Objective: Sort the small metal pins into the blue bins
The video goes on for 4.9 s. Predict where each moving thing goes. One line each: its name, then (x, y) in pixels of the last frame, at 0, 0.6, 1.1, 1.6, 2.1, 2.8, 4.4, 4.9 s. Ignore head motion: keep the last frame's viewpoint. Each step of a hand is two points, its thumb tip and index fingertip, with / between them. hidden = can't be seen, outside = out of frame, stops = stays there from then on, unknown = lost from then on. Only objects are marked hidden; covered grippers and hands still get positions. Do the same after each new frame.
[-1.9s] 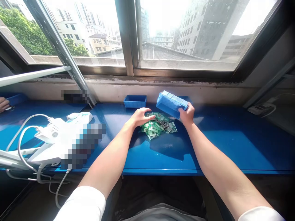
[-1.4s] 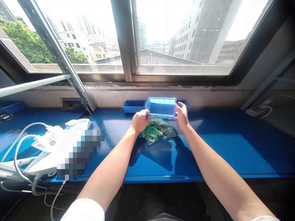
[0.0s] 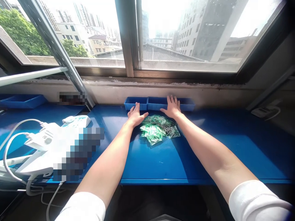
blue plastic bin: (185, 104) (186, 106) (188, 109) (183, 103) (179, 108) (180, 109) (160, 110) (164, 111)
left hand: (147, 113)/(141, 102) (149, 112)/(144, 104) (149, 111)/(147, 109) (154, 107)/(154, 110) (138, 109)/(136, 103) (140, 111)/(135, 103) (145, 105)/(147, 108) (152, 105)/(155, 105)
right hand: (161, 108)/(167, 98) (180, 111)/(181, 108) (181, 112)/(183, 110) (175, 108)/(177, 105) (172, 112)/(174, 108) (174, 114)/(175, 110) (174, 102)/(171, 105) (173, 106)/(172, 109)

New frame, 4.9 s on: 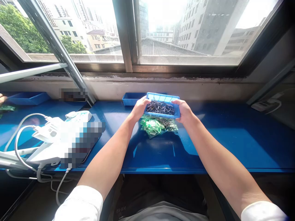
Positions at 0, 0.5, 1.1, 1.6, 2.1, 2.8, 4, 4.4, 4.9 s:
left hand: (150, 99)/(153, 99) (150, 106)/(151, 103) (162, 116)/(162, 104) (161, 117)/(163, 107) (160, 117)/(162, 108) (161, 117)/(162, 107) (161, 117)/(161, 109) (165, 121)/(164, 111) (165, 122)/(163, 113)

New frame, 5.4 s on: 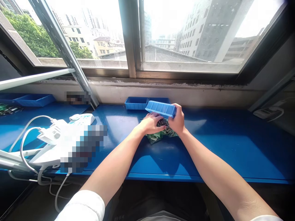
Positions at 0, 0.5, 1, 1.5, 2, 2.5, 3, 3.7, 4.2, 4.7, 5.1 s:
blue plastic bin: (161, 109) (164, 106) (165, 107) (158, 101) (186, 98) (185, 108) (184, 106) (182, 105) stops
pile of green packets and metal pins: (160, 131) (160, 131) (160, 131) (160, 131) (160, 131) (160, 131) (160, 131) (160, 131) (159, 127) (159, 124) (160, 120)
left hand: (166, 127)/(165, 119) (165, 126)/(165, 117) (153, 109)/(152, 111) (146, 107)/(147, 114) (142, 104)/(143, 104) (138, 110)/(133, 103) (138, 110)/(134, 102) (145, 109)/(139, 103) (154, 133)/(155, 114) (160, 128)/(157, 115) (160, 123)/(155, 115)
right hand: (171, 117)/(172, 106) (173, 115)/(176, 104) (175, 109)/(178, 103) (162, 114)/(163, 108) (188, 103)/(187, 103) (189, 110)/(188, 109) (180, 112)/(183, 108) (169, 114)/(174, 106) (160, 135)/(158, 115) (160, 127)/(159, 114) (162, 120)/(164, 114)

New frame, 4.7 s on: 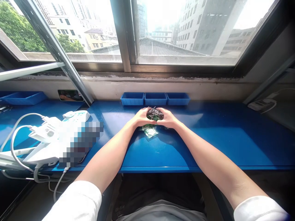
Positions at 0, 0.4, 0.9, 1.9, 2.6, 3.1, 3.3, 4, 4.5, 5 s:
left hand: (156, 123)/(154, 110) (157, 118)/(151, 110) (157, 122)/(152, 108) (156, 120)/(156, 110) (153, 123)/(155, 113) (154, 121)/(151, 107) (155, 120)/(152, 106) (151, 116)/(154, 113) (153, 115)/(148, 105) (155, 117)/(154, 110)
right hand: (156, 122)/(155, 109) (159, 115)/(160, 109) (157, 119)/(158, 108) (161, 118)/(157, 108) (164, 115)/(161, 106) (161, 123)/(159, 106) (161, 118)/(158, 103) (164, 112)/(162, 101) (160, 118)/(163, 104) (158, 119)/(157, 105)

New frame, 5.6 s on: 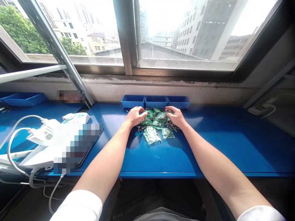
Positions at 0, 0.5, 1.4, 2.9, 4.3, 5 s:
small green plastic packet: hidden hidden hidden hidden (163, 104) (157, 106)
left hand: (146, 114)/(145, 113) (151, 120)/(149, 111) (150, 113)/(146, 110) (161, 132)/(151, 111) (141, 98)/(140, 100) (155, 106)/(155, 107)
right hand: (166, 114)/(165, 108) (164, 112)/(166, 109) (165, 112)/(167, 109) (157, 127)/(164, 110) (167, 102)/(163, 101) (158, 108)/(161, 103)

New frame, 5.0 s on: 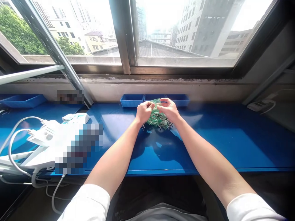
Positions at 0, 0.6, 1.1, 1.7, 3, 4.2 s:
small green plastic packet: (156, 104) (158, 105) (156, 105) (147, 104) hidden hidden
left hand: (154, 104)/(154, 106) (155, 109)/(155, 109) (155, 106)/(151, 99) (145, 101)/(144, 100) (154, 111)/(155, 110) (152, 109)/(152, 102)
right hand: (157, 107)/(160, 101) (162, 107)/(160, 109) (158, 106)/(159, 102) (162, 105)/(164, 101) (157, 114)/(157, 111) (159, 108)/(158, 109)

